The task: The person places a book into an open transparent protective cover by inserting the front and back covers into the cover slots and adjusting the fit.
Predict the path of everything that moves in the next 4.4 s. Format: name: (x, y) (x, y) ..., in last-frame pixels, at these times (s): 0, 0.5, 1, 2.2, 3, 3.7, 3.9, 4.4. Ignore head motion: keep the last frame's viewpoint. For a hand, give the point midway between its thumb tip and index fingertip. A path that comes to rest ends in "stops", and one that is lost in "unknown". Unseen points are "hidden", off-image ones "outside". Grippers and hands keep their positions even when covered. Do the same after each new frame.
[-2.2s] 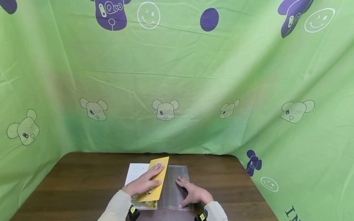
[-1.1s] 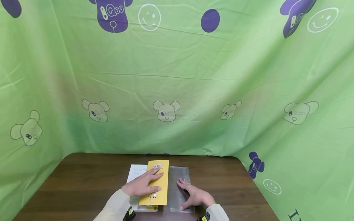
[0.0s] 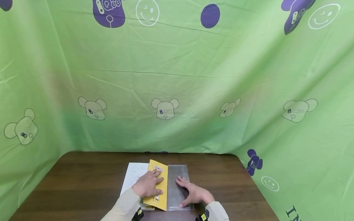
yellow paperback book: (147, 185) (147, 185) (147, 186) (150, 185) (152, 186) (154, 186) stops
left hand: (166, 188) (166, 188) (167, 188) (171, 187) (173, 185) (164, 184) (164, 187) (169, 189)

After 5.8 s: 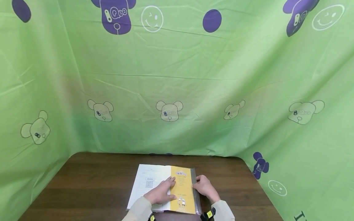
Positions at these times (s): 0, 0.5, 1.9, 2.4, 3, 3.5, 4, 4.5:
yellow paperback book: (164, 188) (169, 188) (168, 187) (164, 187) (158, 187) (155, 187) stops
transparent plastic book cover: (195, 190) (202, 190) (189, 185) (171, 184) (157, 187) (152, 189) stops
left hand: (180, 193) (186, 192) (175, 176) (177, 171) (156, 177) (145, 185) (143, 193) (143, 193)
right hand: (199, 184) (202, 183) (190, 170) (177, 167) (162, 180) (160, 188) (159, 194) (171, 180)

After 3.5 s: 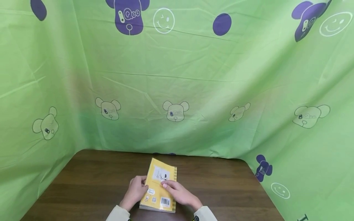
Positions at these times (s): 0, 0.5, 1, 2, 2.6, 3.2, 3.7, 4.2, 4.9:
yellow paperback book: (160, 186) (160, 187) (160, 187) (160, 188) (160, 186) (161, 184) (164, 175) (165, 172) (162, 171)
transparent plastic book cover: (161, 186) (160, 187) (160, 187) (160, 188) (161, 186) (161, 184) (164, 175) (165, 172) (162, 171)
left hand: (150, 183) (148, 191) (149, 192) (149, 191) (149, 187) (154, 173) (176, 184) (168, 180) (161, 166)
right hand: (165, 187) (164, 193) (176, 180) (178, 177) (177, 172) (177, 167) (175, 161) (172, 157) (168, 175)

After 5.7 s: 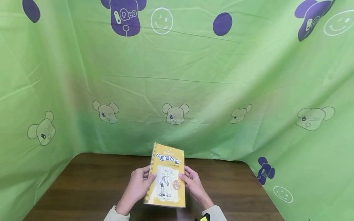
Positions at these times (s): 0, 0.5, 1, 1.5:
yellow paperback book: (166, 176) (170, 186) (168, 190) hidden
transparent plastic book cover: (166, 176) (170, 186) (168, 190) hidden
left hand: (159, 172) (158, 186) (156, 191) unknown
right hand: (182, 172) (183, 180) (182, 190) unknown

